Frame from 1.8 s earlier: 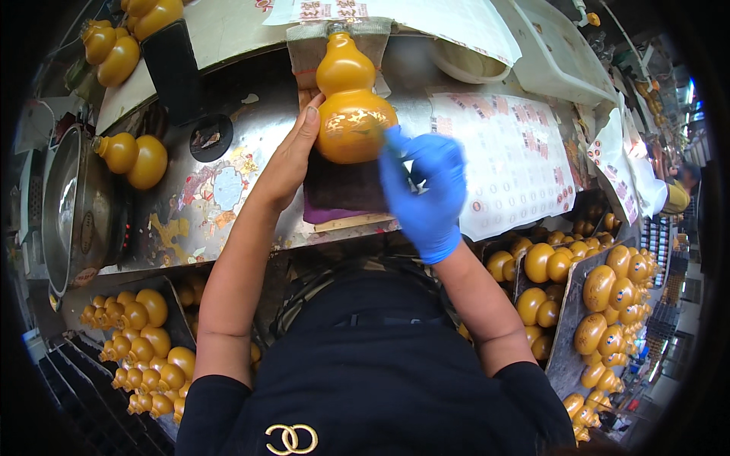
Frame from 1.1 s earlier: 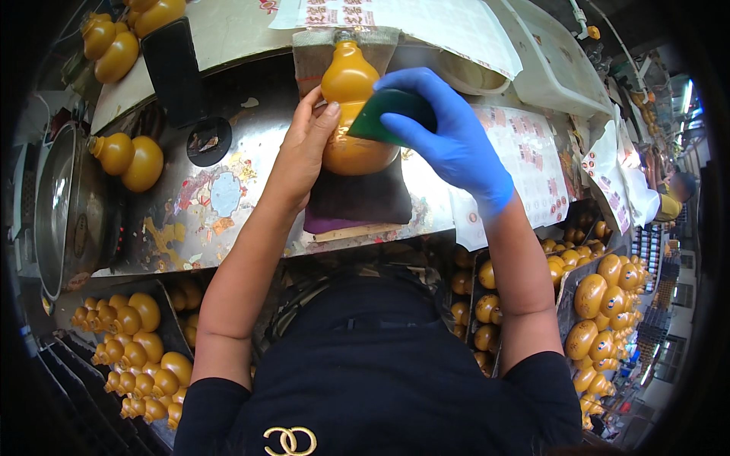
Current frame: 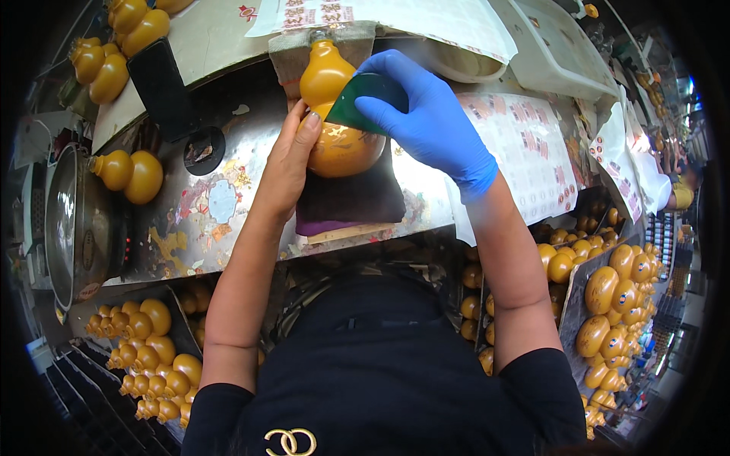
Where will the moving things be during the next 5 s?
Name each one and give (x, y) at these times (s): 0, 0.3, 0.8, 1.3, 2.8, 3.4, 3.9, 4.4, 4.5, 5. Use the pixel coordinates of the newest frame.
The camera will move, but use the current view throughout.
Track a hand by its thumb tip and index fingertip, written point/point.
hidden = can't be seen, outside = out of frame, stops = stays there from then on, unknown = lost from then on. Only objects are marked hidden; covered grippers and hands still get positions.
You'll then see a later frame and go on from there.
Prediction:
yellow gourd-shaped bottle with lettering: (336, 114) (335, 114) (332, 116) (328, 116) (345, 118) (344, 111) (338, 112) (323, 114) stops
green plastic scraper: (363, 101) (385, 90) (388, 124) (394, 135) (328, 114) (326, 188) (351, 176) (362, 105) (357, 89) (526, 222)
left hand: (314, 113)/(318, 96) (298, 116)/(305, 99) (295, 120)/(315, 108) (298, 128)/(307, 107) (296, 123)/(319, 109) (294, 117)/(321, 104) (280, 117)/(297, 95) (282, 116)/(307, 104) (275, 112)/(287, 98) (312, 90)/(291, 62)
right hand: (365, 103)/(366, 75) (382, 89)/(403, 65) (389, 117)/(406, 104) (386, 147)/(418, 109) (327, 114)/(317, 88) (351, 214)/(318, 210) (358, 188)/(360, 165) (361, 117)/(363, 92) (353, 94)/(365, 73) (555, 201)/(545, 205)

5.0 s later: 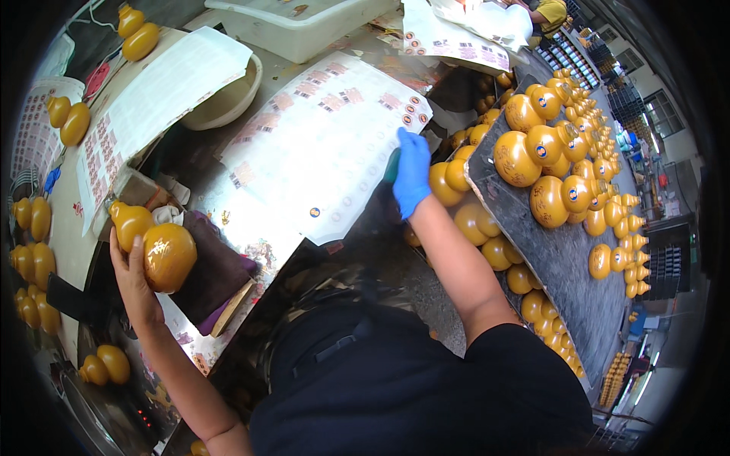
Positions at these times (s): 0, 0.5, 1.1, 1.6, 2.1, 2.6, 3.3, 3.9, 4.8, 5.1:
green plastic scraper: (392, 168) (402, 164) (391, 152) (238, 174) (160, 174) (196, 223) stops
small round blue and red decal: hidden hidden (405, 131) (176, 195) (136, 225) stops
left hand: (133, 240)/(118, 226) (117, 282)/(102, 270) (119, 296)/(102, 282) (133, 237)/(137, 219) (130, 229)/(132, 214) (131, 234)/(140, 215) (127, 226)/(142, 210) (128, 227)/(140, 210) (120, 227)/(140, 216) (132, 230)/(140, 216)
right hand: (402, 128)/(398, 138) (407, 140)/(403, 143) (404, 131)/(402, 133) (177, 188)/(181, 181) (123, 220)/(125, 209) (131, 223)/(155, 220) (134, 214)/(156, 213) (132, 221)/(156, 216) (131, 213)/(155, 218) (138, 225)/(157, 214)

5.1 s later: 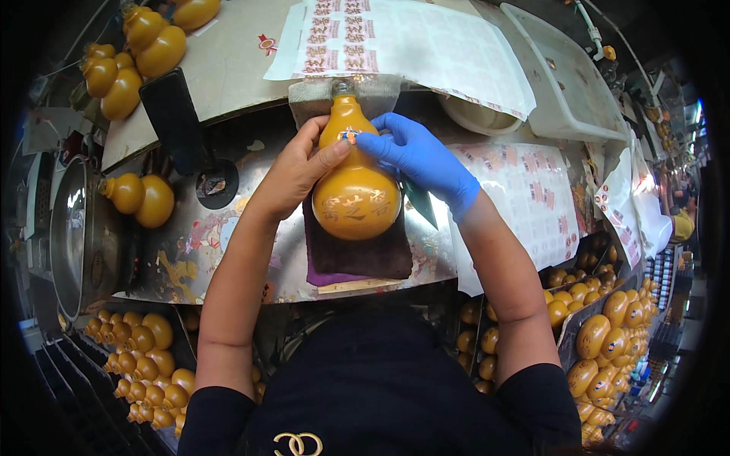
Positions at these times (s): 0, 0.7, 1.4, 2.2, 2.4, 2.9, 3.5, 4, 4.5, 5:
green plastic scraper: (417, 198) (415, 129) (404, 179) (407, 186) (408, 146) (367, 110) (356, 168) (364, 110) (376, 130) (364, 157)
left hand: (347, 138)/(345, 124) (329, 120)/(351, 123) (336, 127)/(353, 123) (343, 136)/(349, 122) (353, 144)/(350, 127) (368, 149)/(355, 122) (354, 166)/(357, 120) (357, 150)/(352, 126) (325, 153)/(342, 123) (314, 147)/(340, 123)
right hand: (358, 141)/(366, 142) (419, 94)/(407, 105) (363, 122)/(366, 153) (368, 135)/(382, 154) (422, 121)/(400, 114) (361, 105)/(358, 93) (384, 179)/(362, 169) (364, 105)/(361, 89) (375, 131)/(363, 121) (384, 169)/(367, 163)

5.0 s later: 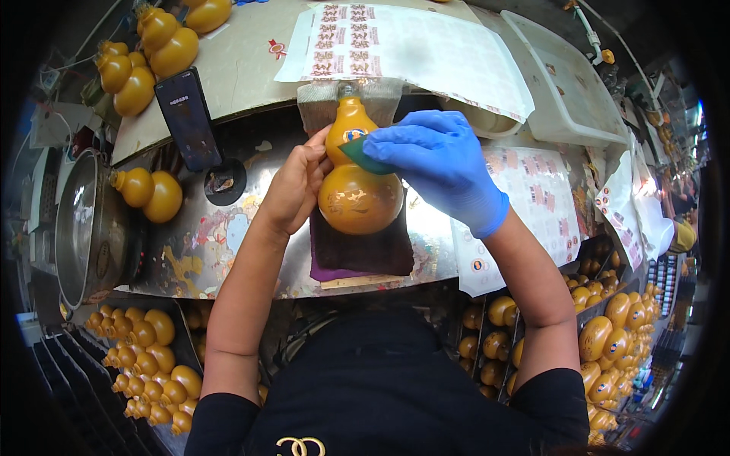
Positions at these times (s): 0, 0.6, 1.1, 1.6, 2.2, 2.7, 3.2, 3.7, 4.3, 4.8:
yellow gourd-shaped bottle with lettering: (358, 176) (359, 174) (356, 176) (360, 183) (376, 240) (579, 418) hidden hidden hidden hidden
green plastic scraper: (367, 155) (386, 133) (362, 118) (423, 166) (407, 282) (577, 443) (568, 443) (534, 351) (502, 327) (475, 306)
small round blue and red decal: (355, 136) (354, 136) (358, 146) (363, 157) (544, 361) (583, 421) hidden hidden hidden hidden
left hand: (320, 146)/(345, 125) (339, 120)/(357, 127) (325, 122)/(356, 129) (322, 104)/(354, 124) (288, 146)/(304, 101) (501, 235)/(522, 196) (447, 208)/(466, 175) outside outside unknown
right hand: (386, 166)/(370, 160) (386, 124)/(392, 112) (361, 110)/(359, 91) (429, 159)/(421, 149) (378, 231)/(408, 209) (611, 421)/(608, 421) (595, 432)/(591, 431) (566, 312)/(572, 298) (509, 270)/(508, 257) (494, 257)/(488, 246)

